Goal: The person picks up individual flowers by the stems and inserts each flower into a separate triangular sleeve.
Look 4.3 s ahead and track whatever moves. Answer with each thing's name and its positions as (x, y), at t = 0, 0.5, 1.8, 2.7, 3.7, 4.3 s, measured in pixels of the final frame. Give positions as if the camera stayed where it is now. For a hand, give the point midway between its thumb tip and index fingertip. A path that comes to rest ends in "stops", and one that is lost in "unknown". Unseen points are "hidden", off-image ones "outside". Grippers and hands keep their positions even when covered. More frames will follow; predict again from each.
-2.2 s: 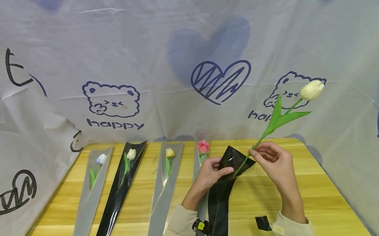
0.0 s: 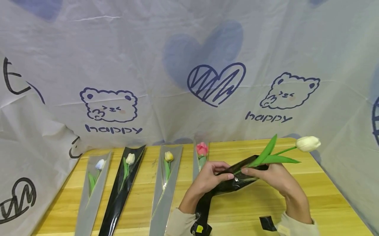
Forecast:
white tulip with green leaves: (265, 159) (256, 151) (247, 166) (245, 169) (249, 168) (237, 164)
black triangular flower sleeve: (217, 187) (215, 186) (222, 189) (222, 187) (226, 187) (217, 183)
left hand: (230, 171) (225, 168) (231, 173) (225, 178) (228, 173) (218, 173)
right hand: (240, 164) (258, 151) (255, 155) (256, 158) (262, 156) (275, 157)

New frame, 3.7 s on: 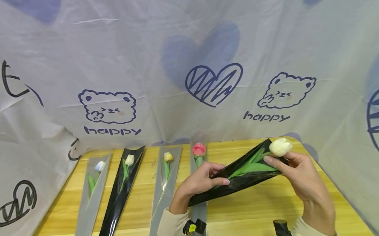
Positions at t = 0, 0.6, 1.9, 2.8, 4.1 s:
white tulip with green leaves: (248, 167) (235, 164) (241, 145) (238, 141) hidden
black triangular flower sleeve: (225, 186) (216, 182) (229, 172) (233, 168) hidden
left hand: (226, 172) (217, 172) (224, 157) (220, 154) unknown
right hand: (260, 156) (272, 156) (254, 140) (248, 143) unknown

